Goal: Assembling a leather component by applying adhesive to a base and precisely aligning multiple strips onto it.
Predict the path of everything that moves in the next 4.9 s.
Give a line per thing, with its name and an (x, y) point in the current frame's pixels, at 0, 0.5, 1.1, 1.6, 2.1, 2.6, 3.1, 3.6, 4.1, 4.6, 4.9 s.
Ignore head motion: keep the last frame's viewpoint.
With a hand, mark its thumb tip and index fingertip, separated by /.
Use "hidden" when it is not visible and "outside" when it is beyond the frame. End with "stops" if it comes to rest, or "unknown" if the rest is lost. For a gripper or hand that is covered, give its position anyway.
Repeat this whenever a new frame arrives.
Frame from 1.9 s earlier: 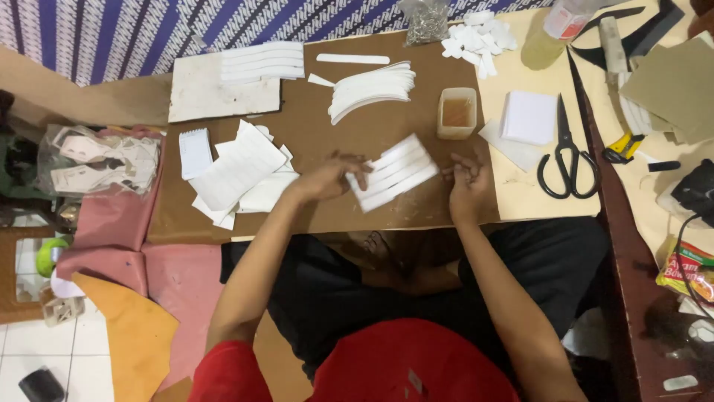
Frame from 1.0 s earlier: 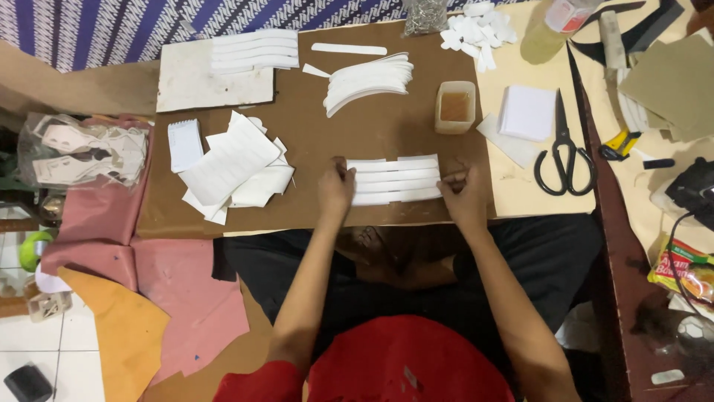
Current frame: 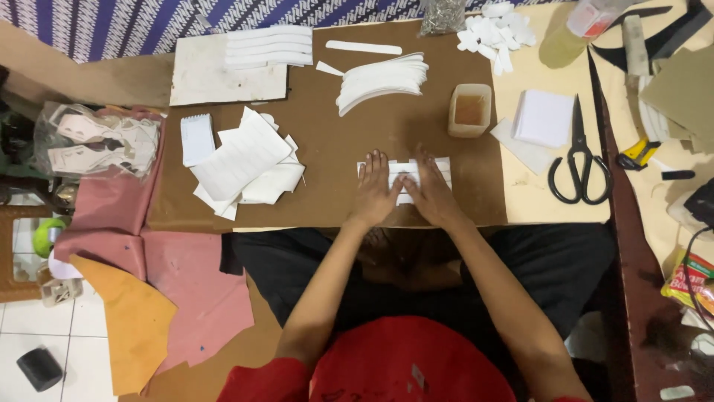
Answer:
white panel with four glued strips: (404, 181) (405, 186) (386, 171) (381, 170) (374, 164) (331, 131) (328, 125) (275, 53) (261, 40) stops
left hand: (402, 177)/(382, 156) (371, 185)/(352, 183) (346, 184)/(360, 173) (374, 182)/(363, 165) (379, 183)/(364, 160) (343, 154)/(327, 130) (341, 151)/(322, 124) (288, 77)/(271, 57) (284, 71)/(283, 70) (404, 168)/(410, 172) (397, 176)/(403, 165)
right hand: (403, 180)/(419, 150) (437, 181)/(471, 169) (422, 184)/(456, 164) (419, 186)/(443, 163) (424, 177)/(447, 157) (434, 178)/(445, 163) (434, 179)/(443, 161) (434, 177)/(439, 160) (433, 169)/(433, 167) (438, 178)/(446, 171) (505, 134)/(550, 117)

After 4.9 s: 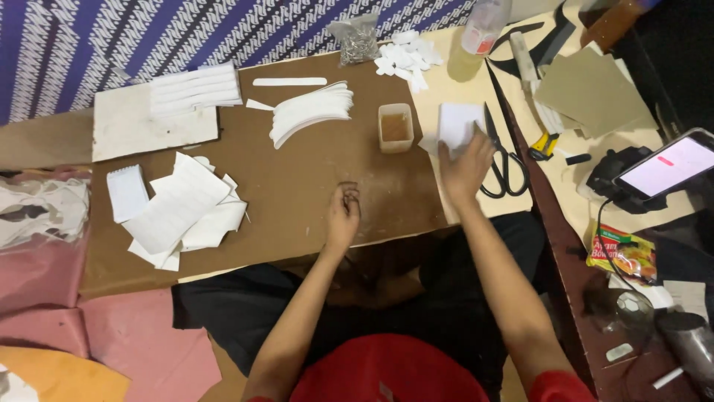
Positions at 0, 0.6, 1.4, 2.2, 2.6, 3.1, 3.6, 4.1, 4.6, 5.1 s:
white square sheet: (462, 123) (455, 125) (370, 185) (386, 203) (363, 197) (364, 201) (296, 188) (335, 186) (332, 201) (360, 217)
white square sheet: hidden (453, 127) (370, 193) (389, 207) (366, 199) (368, 204) (484, 170) (463, 129) (458, 122) (458, 122)
left hand: (353, 198)/(356, 187) (347, 196)/(346, 187) (376, 221)/(379, 214) (367, 211)/(368, 209) (349, 205)/(352, 202) (364, 207)/(369, 209) (277, 191)/(289, 194) (316, 205)/(325, 198) (325, 206)/(298, 196) (350, 230)/(344, 224)
right hand: (439, 145)/(472, 126) (436, 151)/(487, 120) (367, 214)/(412, 171) (377, 205)/(391, 196) (376, 201)/(393, 191) (353, 214)/(382, 183) (489, 162)/(516, 152) (476, 146)/(491, 107) (394, 141)/(404, 126) (384, 128)/(403, 125)

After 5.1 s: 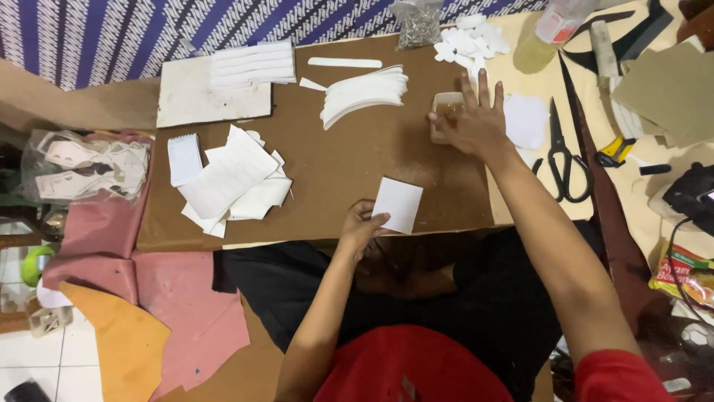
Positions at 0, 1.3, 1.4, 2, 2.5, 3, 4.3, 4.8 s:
left hand: (384, 217)/(379, 210) (389, 204)/(383, 213) (389, 205)/(383, 213) (392, 206)/(378, 198) (398, 220)/(397, 209) (394, 223)/(395, 217) (361, 190)/(378, 180) (358, 189)/(376, 181)
right hand: (434, 117)/(454, 116) (455, 115)/(462, 116) (453, 118)/(460, 121) (455, 128)/(462, 137) (402, 201)/(388, 186) (406, 197)/(390, 185) (412, 219)/(393, 212) (411, 219)/(389, 213)

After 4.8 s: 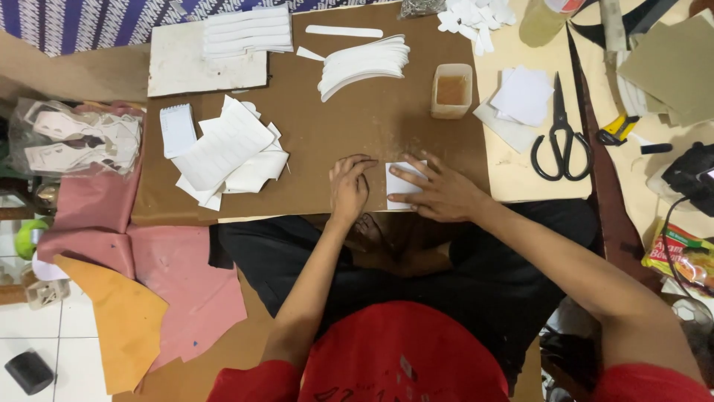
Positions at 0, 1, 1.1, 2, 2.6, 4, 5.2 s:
right hand: (413, 205)/(390, 198) (404, 191)/(389, 176) (404, 209)/(390, 196) (406, 206)/(391, 192) (444, 95)/(460, 84) (433, 181)/(423, 166) (434, 178)/(416, 161)

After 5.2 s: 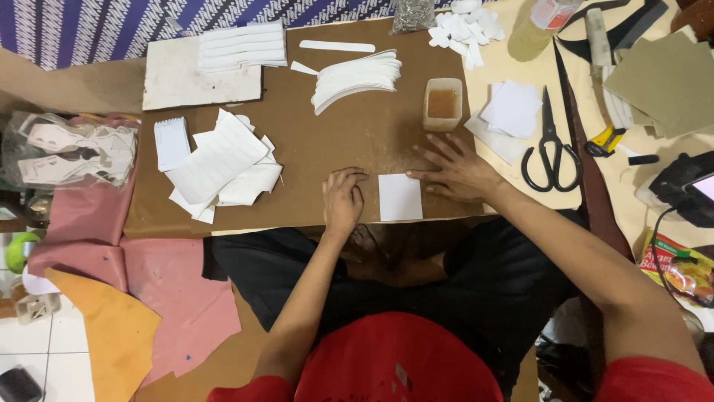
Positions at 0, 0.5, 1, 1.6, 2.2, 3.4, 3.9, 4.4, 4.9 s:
right hand: (426, 190)/(408, 174) (422, 199)/(403, 177) (423, 202)/(406, 180) (423, 236)/(404, 209) (419, 241)/(407, 207) (424, 253)/(409, 215) (419, 213)/(409, 181) (420, 228)/(418, 200) (436, 110)/(446, 95)

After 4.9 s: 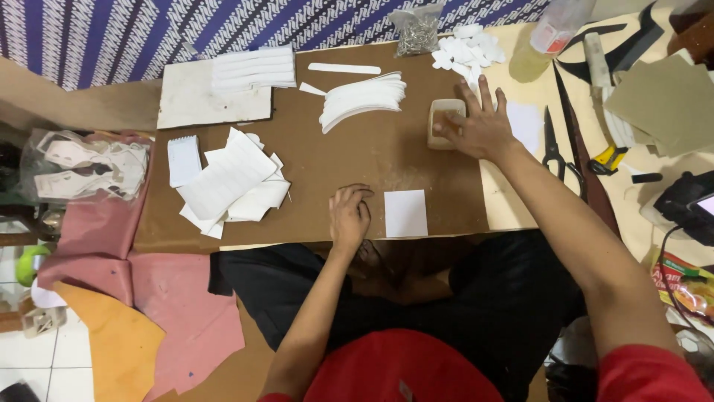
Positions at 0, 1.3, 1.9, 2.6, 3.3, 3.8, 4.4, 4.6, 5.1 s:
right hand: (438, 128)/(448, 115) (414, 223)/(405, 193) (401, 227)/(393, 204) (413, 225)/(401, 205) (417, 253)/(408, 218) (421, 259)/(416, 225) (394, 225)/(407, 192) (388, 233)/(397, 204) (406, 215)/(414, 190)

